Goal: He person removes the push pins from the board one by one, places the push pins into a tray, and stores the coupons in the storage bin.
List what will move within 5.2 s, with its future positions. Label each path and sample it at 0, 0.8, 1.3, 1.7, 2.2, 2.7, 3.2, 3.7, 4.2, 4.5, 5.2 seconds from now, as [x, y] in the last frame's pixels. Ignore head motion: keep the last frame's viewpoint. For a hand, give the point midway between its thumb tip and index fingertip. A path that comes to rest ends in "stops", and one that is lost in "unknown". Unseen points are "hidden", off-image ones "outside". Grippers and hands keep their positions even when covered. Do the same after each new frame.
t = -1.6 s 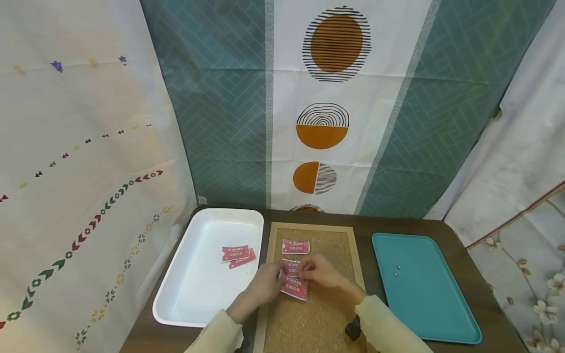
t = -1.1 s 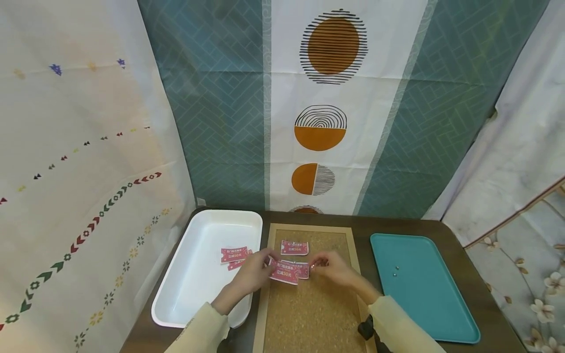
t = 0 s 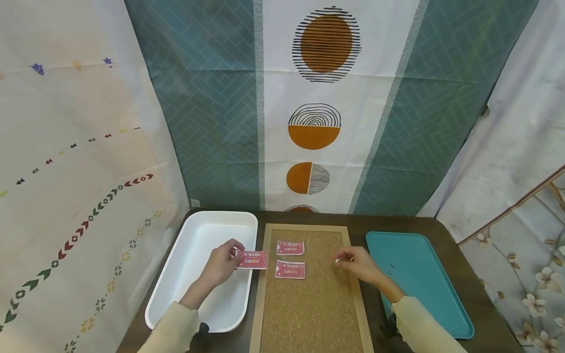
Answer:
pink coupon: [252, 260] [233, 256] [229, 258] [227, 260] [227, 260] [225, 266] stops
small metal push pin: [337, 261] [358, 258] [375, 257] [387, 260] [390, 266] stops
left hand: [240, 254] [222, 250] [217, 254] [212, 255] [212, 256] [215, 249] [228, 241] [252, 237] [267, 242] [271, 245] [283, 255]
right hand: [334, 261] [354, 258] [372, 257] [384, 261] [387, 267] [382, 260] [363, 257] [343, 253] [327, 253] [318, 253] [291, 257]

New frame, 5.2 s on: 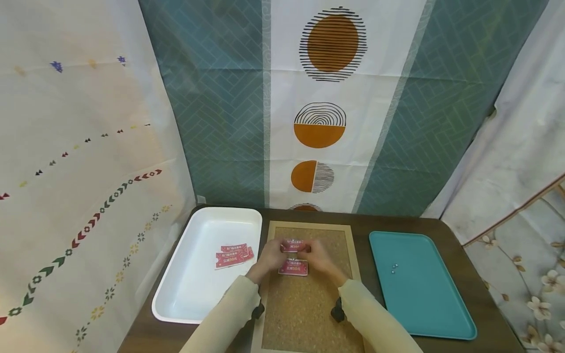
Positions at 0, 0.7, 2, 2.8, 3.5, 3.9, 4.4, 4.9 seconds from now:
pink coupon: [293, 267] [293, 267] [294, 268] [294, 268] [294, 267] [294, 264] [290, 258] [284, 251]
small metal push pin: [294, 260] [294, 260] [294, 261] [294, 261] [295, 260] [301, 255] [318, 253] [327, 251]
left hand: [287, 252] [284, 261] [285, 261] [284, 262] [285, 262] [285, 256] [283, 248] [276, 241]
right hand: [294, 254] [291, 260] [291, 261] [292, 262] [292, 261] [298, 257] [316, 253] [325, 251]

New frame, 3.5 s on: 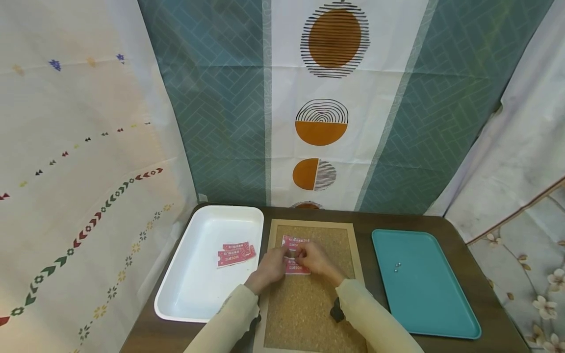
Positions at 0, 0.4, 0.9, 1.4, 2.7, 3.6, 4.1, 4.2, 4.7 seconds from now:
pink coupon: [296, 266] [296, 262] [292, 257] [285, 249] [262, 240] [242, 246] [238, 252] stops
small metal push pin: [297, 259] [303, 253] [320, 252] [329, 250] [337, 257] [340, 254] [352, 252] [357, 251] [372, 253]
left hand: [286, 260] [287, 255] [284, 247] [278, 240] [253, 235] [232, 240] [228, 244] stops
right hand: [294, 259] [300, 255] [318, 252] [327, 250] [336, 257] [338, 254] [349, 252] [353, 252] [369, 252]

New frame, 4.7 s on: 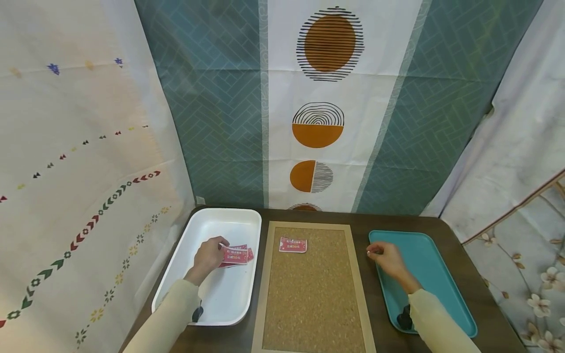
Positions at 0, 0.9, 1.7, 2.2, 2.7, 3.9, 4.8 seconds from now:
small metal push pin: [369, 253] [384, 260] stops
left hand: [222, 249] [222, 251] [245, 233] [267, 231] [276, 232] [283, 242] [282, 243]
right hand: [366, 253] [382, 260] [353, 248] [327, 243] [311, 243] [290, 240] [290, 241]

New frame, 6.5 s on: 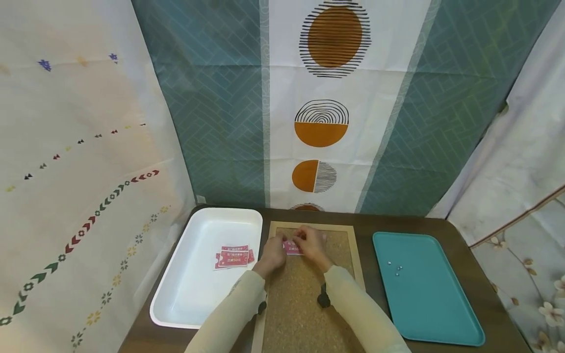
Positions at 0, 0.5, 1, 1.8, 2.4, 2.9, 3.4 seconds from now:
pink coupon: [294, 248] [296, 249] [295, 241] [286, 237] [274, 233] [263, 234] [254, 234]
small metal push pin: [294, 237] [300, 241] [311, 239] [325, 242] [341, 245] [354, 246] [368, 245]
left hand: [282, 245] [284, 244] [283, 236] [272, 233] [261, 229] [250, 230] [242, 231]
right hand: [291, 238] [298, 240] [308, 240] [324, 243] [339, 245] [352, 247] [365, 246]

